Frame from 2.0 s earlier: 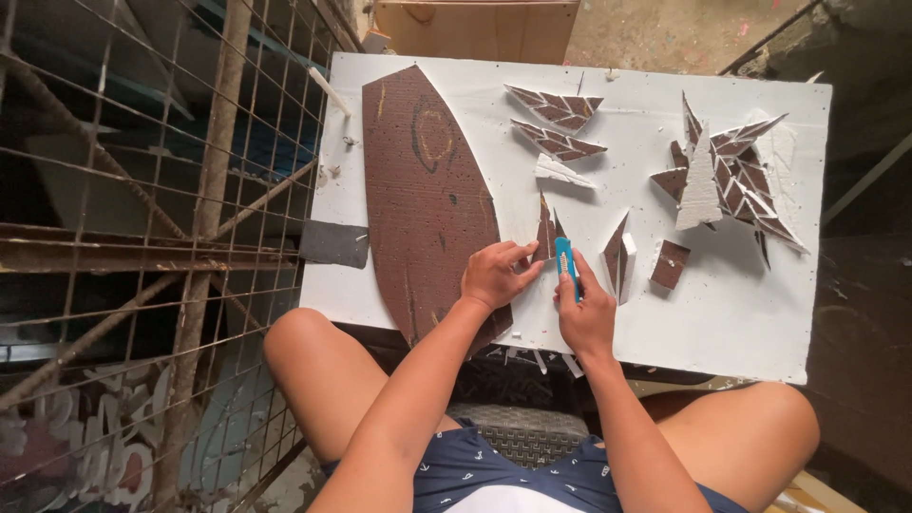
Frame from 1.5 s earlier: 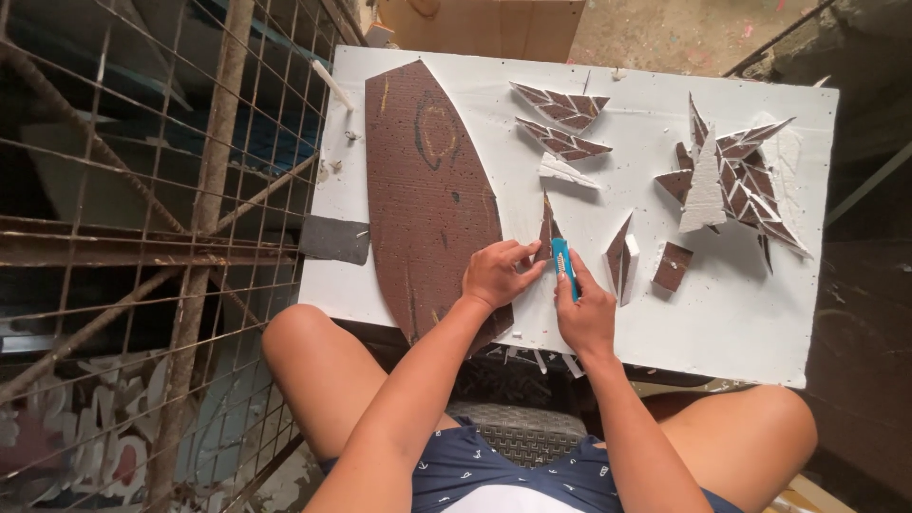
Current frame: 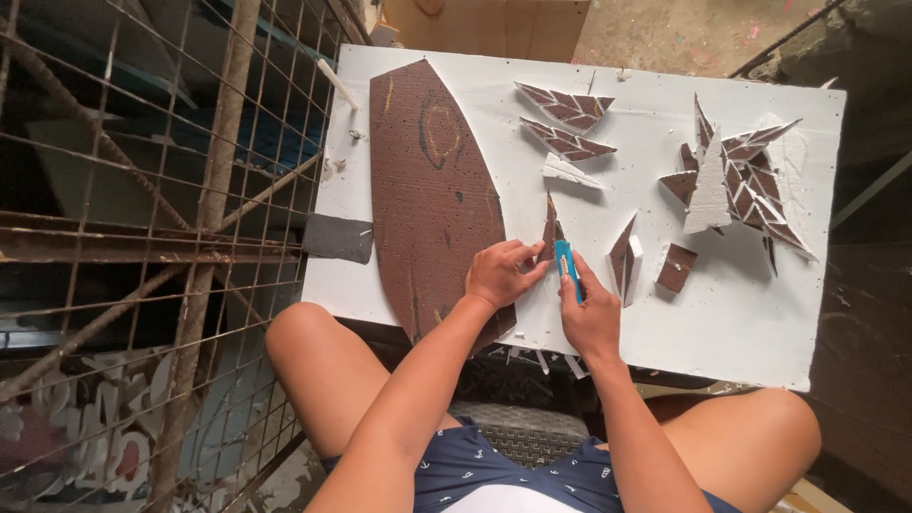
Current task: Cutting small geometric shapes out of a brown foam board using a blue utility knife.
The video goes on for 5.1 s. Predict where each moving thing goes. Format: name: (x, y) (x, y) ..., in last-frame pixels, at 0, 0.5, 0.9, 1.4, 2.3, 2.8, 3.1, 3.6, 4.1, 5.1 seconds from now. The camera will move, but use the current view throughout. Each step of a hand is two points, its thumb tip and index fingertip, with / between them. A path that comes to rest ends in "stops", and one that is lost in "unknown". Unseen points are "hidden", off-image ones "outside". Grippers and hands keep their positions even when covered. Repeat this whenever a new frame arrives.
blue utility knife: (566, 262) (570, 253) (565, 255) (561, 253) (562, 179) (596, 183) (583, 373) (562, 268) (549, 254) (563, 271)
small brown foam triangle: (550, 232) (551, 233) (551, 231) (549, 231) (551, 236) (553, 232) (540, 223) stops
left hand: (546, 264)/(542, 257) (546, 263)/(540, 259) (545, 263)/(541, 256) (546, 264)/(539, 259) (545, 263)/(540, 252) (544, 262)/(543, 246) (543, 258)/(541, 245) (537, 260)/(542, 238) stops
right hand: (565, 280)/(571, 255) (573, 271)/(578, 247) (566, 272)/(571, 247) (565, 268)/(568, 248) (548, 201)/(562, 175) (582, 206)/(601, 182) (575, 395)/(581, 372) (561, 297)/(570, 257) (550, 282)/(554, 242) (561, 298)/(567, 257)

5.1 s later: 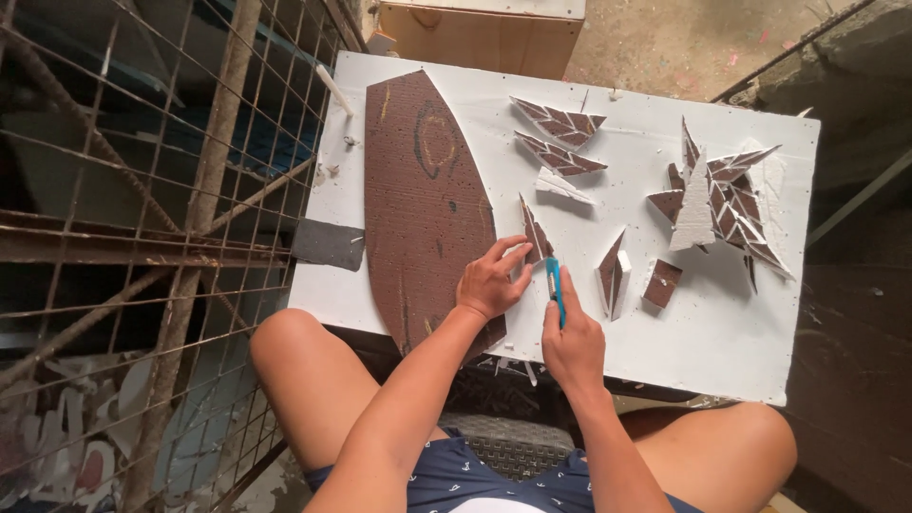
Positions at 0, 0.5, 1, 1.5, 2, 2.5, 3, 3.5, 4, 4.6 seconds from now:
blue utility knife: (556, 282) (547, 266) (546, 265) (544, 272) (563, 273) (539, 210) (544, 216) (561, 303) (547, 277) (543, 272)
left hand: (529, 268)/(534, 248) (526, 267)/(533, 246) (526, 266)/(531, 248) (526, 266)/(532, 250) (526, 267)/(533, 249) (528, 266)/(519, 262) (528, 265)/(526, 253) (529, 262)/(531, 245) stops
right hand: (554, 309)/(560, 269) (545, 288)/(554, 256) (544, 287)/(552, 252) (543, 295)/(549, 260) (550, 291)/(574, 261) (529, 230)/(540, 209) (531, 237)/(541, 217) (556, 332)/(567, 290) (544, 304)/(555, 266) (540, 302)/(549, 261)

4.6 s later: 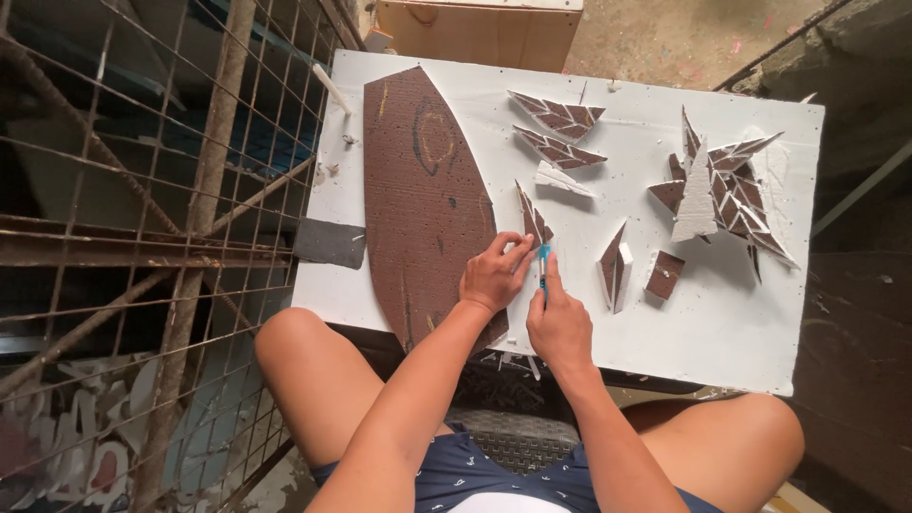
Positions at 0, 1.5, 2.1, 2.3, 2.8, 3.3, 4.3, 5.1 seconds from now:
blue utility knife: (543, 266) (550, 271) (549, 277) (546, 279) (561, 284) (569, 235) (576, 234) (566, 234)
left hand: (530, 255)/(534, 240) (528, 255)/(532, 241) (529, 255)/(533, 242) (529, 255)/(533, 241) (529, 256)/(533, 243) (529, 261)/(530, 243) (519, 303)/(519, 300) (520, 256)/(525, 236)
right hand: (540, 296)/(549, 255) (549, 292)/(558, 255) (548, 299)/(553, 262) (542, 302)/(551, 265) (559, 304)/(573, 271) (554, 247)/(569, 236) (548, 253)/(569, 238) (539, 253)/(563, 239)

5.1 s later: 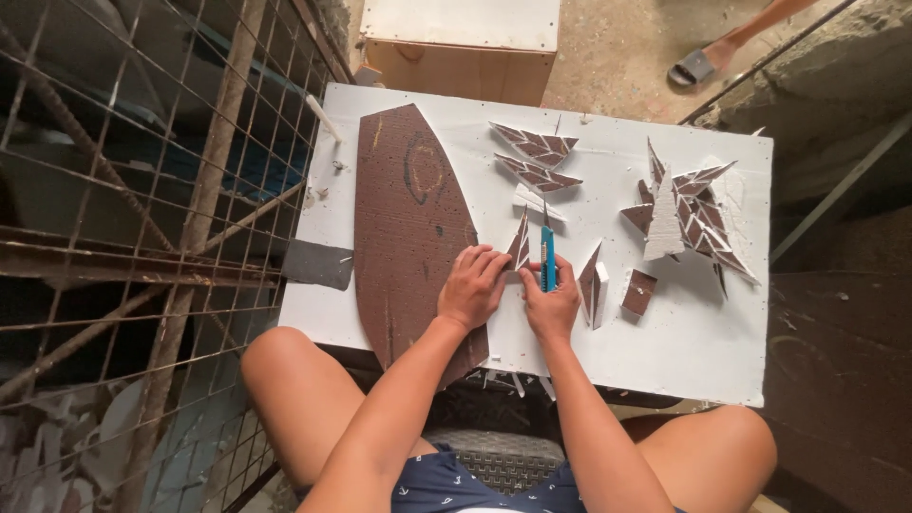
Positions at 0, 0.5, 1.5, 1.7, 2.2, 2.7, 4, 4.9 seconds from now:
blue utility knife: (547, 254) (551, 206) (550, 175) (555, 208) (522, 288) stops
white foam wedge: (533, 202) (530, 197) (570, 211) (579, 214) stops
narrow brown foam wing with white grooves: (539, 175) (539, 175) (567, 174) stops
right hand: (523, 271)/(545, 258) (546, 220)/(554, 207) (546, 193)/(552, 179) (543, 227)/(554, 209) (528, 316)/(523, 278) stops

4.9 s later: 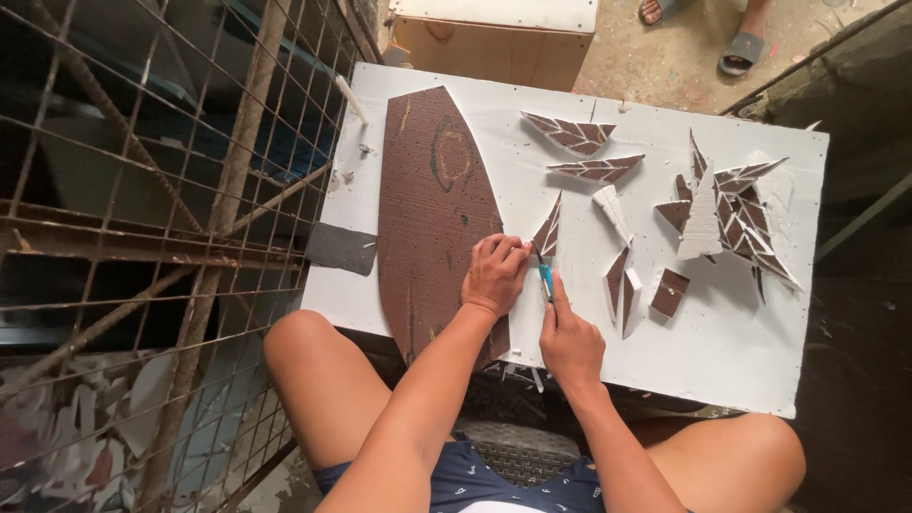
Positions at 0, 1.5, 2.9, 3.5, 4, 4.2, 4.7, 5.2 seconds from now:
blue utility knife: (547, 281) (558, 266) (560, 280) (558, 258) (556, 264) (556, 268) (556, 271) (553, 261)
right hand: (550, 310)/(552, 272) (555, 288)/(561, 251) (560, 307)/(569, 268) (560, 283)/(565, 248) (557, 290)/(561, 254) (552, 292)/(559, 254) stops

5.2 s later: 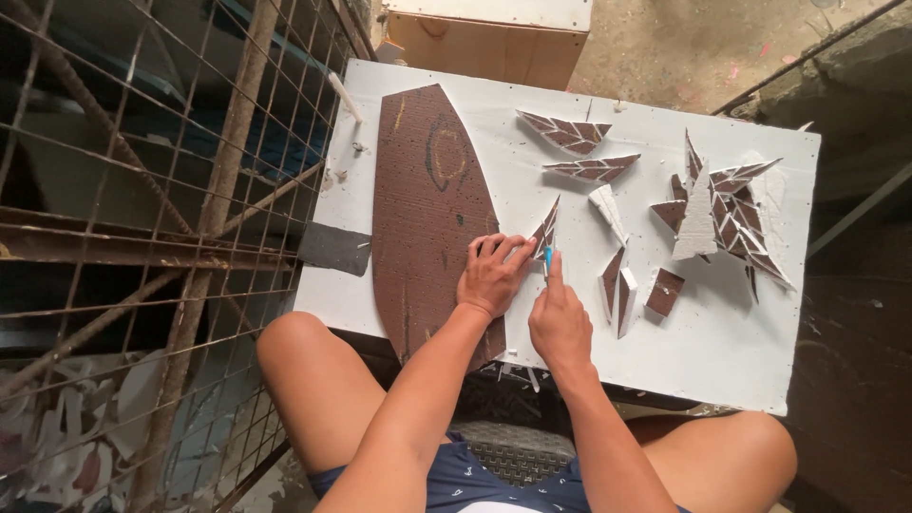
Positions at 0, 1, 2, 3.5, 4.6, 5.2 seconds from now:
blue utility knife: (549, 262) (557, 277) (561, 276) (578, 255) (576, 333) (558, 228)
small brown foam triangle: (544, 234) (545, 234) (545, 234) (544, 236) (545, 235) (521, 227)
left hand: (529, 259)/(532, 248) (530, 260)/(529, 252) (530, 261)/(529, 252) (529, 259)/(529, 251) (526, 256)/(529, 251) (511, 257)/(513, 245)
right hand: (548, 296)/(553, 255) (555, 293)/(562, 261) (561, 292)/(563, 261) (559, 270)/(575, 249) (561, 349)/(562, 352) (547, 242)/(558, 238)

